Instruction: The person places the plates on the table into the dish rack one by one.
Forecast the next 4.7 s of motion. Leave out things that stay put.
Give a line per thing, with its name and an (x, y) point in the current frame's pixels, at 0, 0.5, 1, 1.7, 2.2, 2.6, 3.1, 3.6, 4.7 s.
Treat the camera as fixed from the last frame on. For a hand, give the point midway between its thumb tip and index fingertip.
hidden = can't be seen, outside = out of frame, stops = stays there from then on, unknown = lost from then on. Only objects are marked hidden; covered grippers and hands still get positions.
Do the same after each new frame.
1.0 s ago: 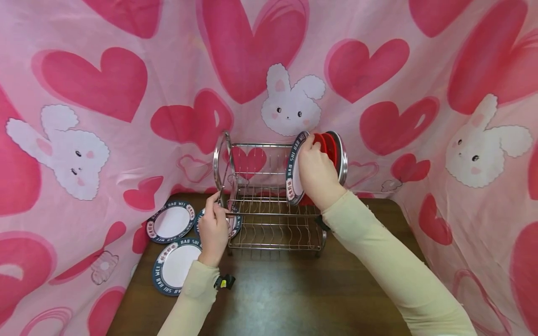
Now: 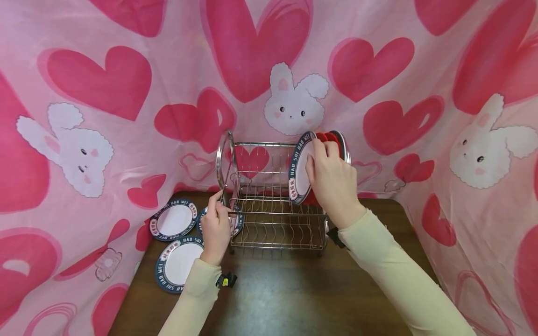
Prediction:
left hand: (221, 198) (220, 197) (220, 198) (220, 197) (220, 196) (215, 201) (201, 223) (189, 236) (156, 264)
right hand: (313, 148) (333, 183) (349, 200) (345, 204) stops

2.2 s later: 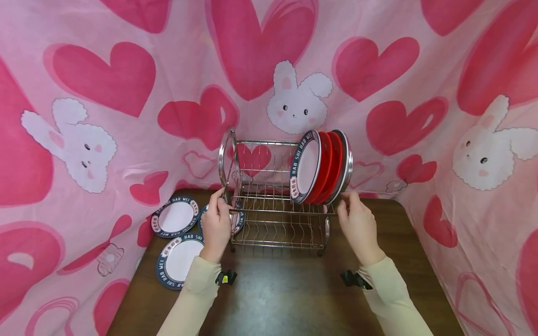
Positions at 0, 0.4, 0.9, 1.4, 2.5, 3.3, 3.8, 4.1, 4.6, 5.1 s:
left hand: (221, 194) (217, 199) (202, 220) (191, 233) (157, 260) (150, 275) (154, 277) stops

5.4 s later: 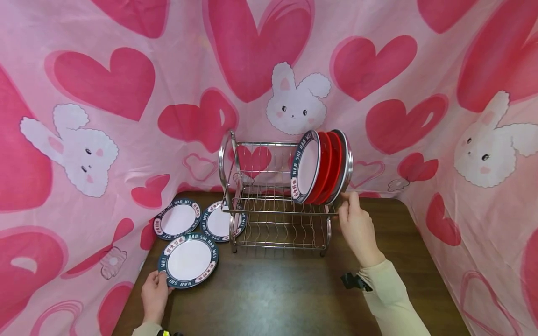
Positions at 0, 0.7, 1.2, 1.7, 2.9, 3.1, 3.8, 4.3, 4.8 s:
white plate with blue lettered rim: (188, 260) (191, 249) (191, 244) (189, 242) (178, 235) (178, 234) (174, 228) (174, 224) (180, 221)
left hand: (158, 275) (161, 262) (160, 258) (157, 255) (145, 250) (144, 249) (137, 243) (136, 238) (142, 234)

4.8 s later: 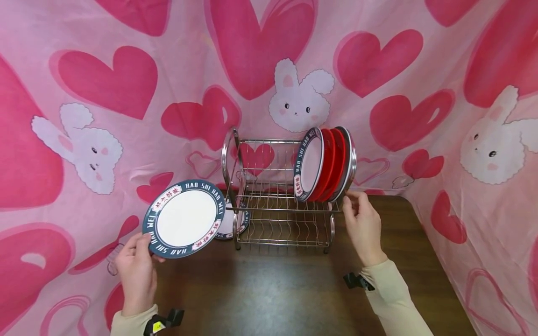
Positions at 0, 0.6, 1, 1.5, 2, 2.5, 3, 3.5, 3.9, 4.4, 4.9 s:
white plate with blue lettered rim: (184, 218) (190, 217) (193, 216) (199, 216) (204, 216) (213, 216) (222, 213) (231, 214) (240, 216) (249, 217) (260, 218)
left hand: (146, 231) (153, 228) (155, 227) (161, 225) (165, 224) (174, 222) (183, 219) (194, 219) (202, 220) (212, 219) (222, 218)
right hand: (350, 197) (351, 201) (340, 204) (329, 206) (324, 207) (320, 208) (315, 208) (313, 208) (311, 208) (309, 207) (305, 207)

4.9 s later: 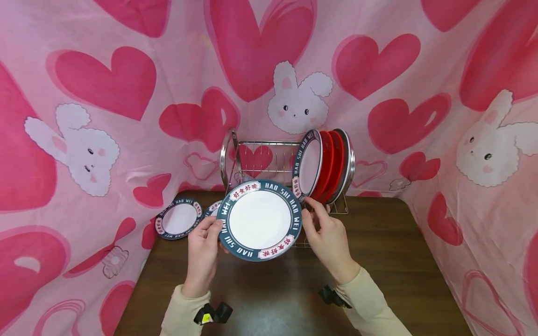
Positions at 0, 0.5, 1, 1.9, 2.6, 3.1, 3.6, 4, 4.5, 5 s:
white plate with blue lettered rim: (259, 220) (265, 220) (267, 219) (275, 214) (286, 201) (299, 177) (303, 161) (300, 162) (292, 168) (289, 169)
left hand: (220, 220) (227, 220) (229, 220) (229, 213) (226, 199) stops
right hand: (304, 208) (302, 208) (299, 209) (311, 199) (320, 185) (325, 164) (319, 146) (309, 141) (296, 148) (292, 150)

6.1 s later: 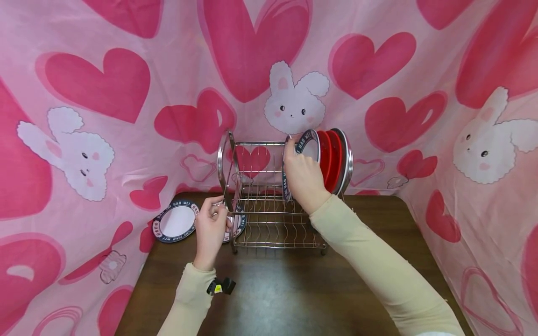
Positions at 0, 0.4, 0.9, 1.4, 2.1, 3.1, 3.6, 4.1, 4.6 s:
right hand: (289, 149) (296, 146) (301, 149) (292, 155) (296, 176) (330, 192) (354, 196) (350, 199) (348, 199)

